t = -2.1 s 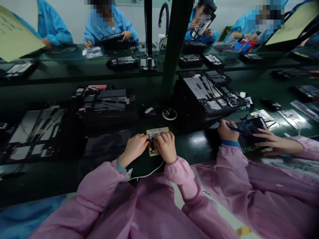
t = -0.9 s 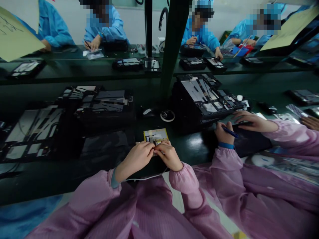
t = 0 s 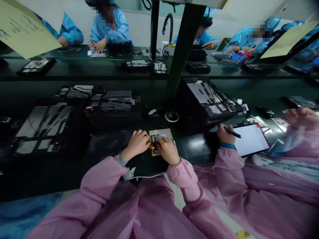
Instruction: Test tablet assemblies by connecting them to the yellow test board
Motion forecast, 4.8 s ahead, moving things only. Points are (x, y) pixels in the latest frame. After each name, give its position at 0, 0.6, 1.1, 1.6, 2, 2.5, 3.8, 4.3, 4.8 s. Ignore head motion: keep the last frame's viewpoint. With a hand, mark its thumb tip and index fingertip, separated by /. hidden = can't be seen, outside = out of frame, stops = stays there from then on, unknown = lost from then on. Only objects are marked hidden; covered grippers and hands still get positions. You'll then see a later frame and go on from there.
black tablet assembly with silver back panels: (112, 145) (112, 145) (112, 145) (121, 146) (119, 146) (113, 142) (103, 148) (95, 74) (91, 83)
left hand: (150, 142)/(148, 142) (146, 141)/(148, 142) (145, 142)/(148, 142) (111, 143)/(111, 138) (83, 157)/(86, 150) (76, 160)/(85, 149) (56, 162)/(70, 144) (104, 155)/(109, 151) (103, 153)/(108, 149)
right hand: (159, 143)/(157, 144) (153, 142)/(155, 140) (152, 141)/(154, 139) (148, 141)/(146, 138) (137, 143)/(137, 134) (147, 146)/(134, 136) (125, 152)/(97, 140) (112, 79)/(112, 76) (105, 80)/(107, 78)

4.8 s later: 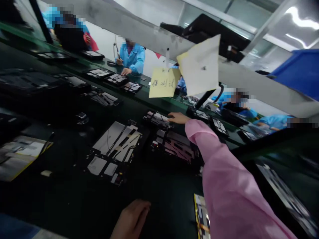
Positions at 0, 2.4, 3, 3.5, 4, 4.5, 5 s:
black tablet assembly with silver back panels: (158, 119) hidden (177, 128) stops
blue pen: hidden outside outside (247, 189) (213, 166) (232, 170) (206, 165)
right hand: (168, 121)/(168, 118) outside (213, 233)/(217, 236) (239, 183)/(224, 179) (197, 161)/(197, 167) (215, 159)/(212, 164) (193, 164)/(194, 167)

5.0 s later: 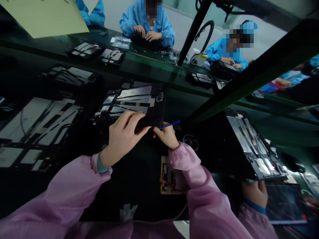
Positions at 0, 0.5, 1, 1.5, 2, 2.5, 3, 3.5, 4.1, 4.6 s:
black tablet assembly with silver back panels: (130, 104) (129, 108) (128, 113) (127, 104) (126, 103) (128, 112) (125, 104) (126, 103) (123, 112) (123, 112)
blue pen: (168, 125) (171, 124) (173, 134) (175, 133) (167, 128) (172, 130) (183, 121) (164, 128) (188, 127) (148, 148)
left hand: (146, 125)/(145, 116) (147, 128)/(147, 119) (142, 138)/(148, 129) (146, 131)/(143, 116) (146, 129)/(142, 114) (146, 137)/(147, 126) (144, 135)/(140, 118) (144, 130)/(139, 113) (146, 135)/(149, 121) (54, 177)/(58, 170)
right hand: (153, 127)/(154, 130) (157, 124)/(157, 129) (164, 129)/(161, 124) (160, 127)/(159, 130) (153, 129)/(154, 132) (163, 124)/(161, 124) (166, 116)/(164, 118) (150, 128)/(152, 131) (172, 126)/(173, 129) (112, 133)/(115, 137)

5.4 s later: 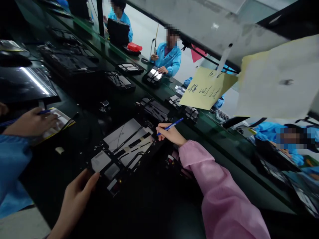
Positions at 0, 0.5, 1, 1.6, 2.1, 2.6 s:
black tablet assembly with silver panels and crossing cables: (124, 153) (121, 153) (124, 151) (119, 146) (116, 146) (117, 148)
blue pen: (170, 126) (170, 127) (172, 127) (183, 115) (164, 125) (172, 119)
left hand: (100, 171)/(97, 177) (97, 173)/(94, 176) (100, 187)/(95, 170) (82, 171)/(91, 161) (89, 174)/(92, 158) (96, 176)/(97, 165)
right hand: (155, 129)/(158, 135) (156, 129)/(158, 135) (160, 124)/(160, 127) (166, 115)/(166, 120) (155, 134)/(155, 136) (159, 124)/(158, 128)

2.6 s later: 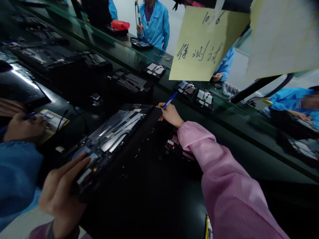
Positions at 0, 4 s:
black tablet assembly with silver panels and crossing cables: (111, 141) (104, 132)
blue pen: (169, 102) (158, 114)
left hand: (94, 170)/(91, 160) (101, 165)/(77, 153)
right hand: (155, 109)/(155, 114) (152, 124)/(153, 126)

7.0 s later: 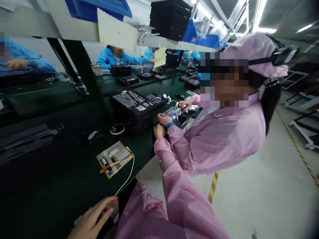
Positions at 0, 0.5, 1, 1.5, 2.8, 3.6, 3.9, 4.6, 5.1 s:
black tablet assembly with silver back panels: (27, 139) (27, 139) (28, 137) (52, 198) (36, 208) (9, 224) (48, 211) (37, 221) (31, 216)
blue pen: (150, 128) (136, 132) hidden hidden hidden hidden hidden hidden hidden
left hand: (109, 208)/(117, 200) outside/(14, 218) outside outside outside outside outside outside (65, 189)/(72, 180)
right hand: (155, 126)/(155, 128) (95, 135)/(95, 132) (54, 131)/(63, 123) (93, 181)/(97, 168) (87, 175)/(80, 174) (86, 157)/(82, 163) (88, 159)/(89, 160) (87, 170)/(85, 171) (101, 154)/(100, 155)

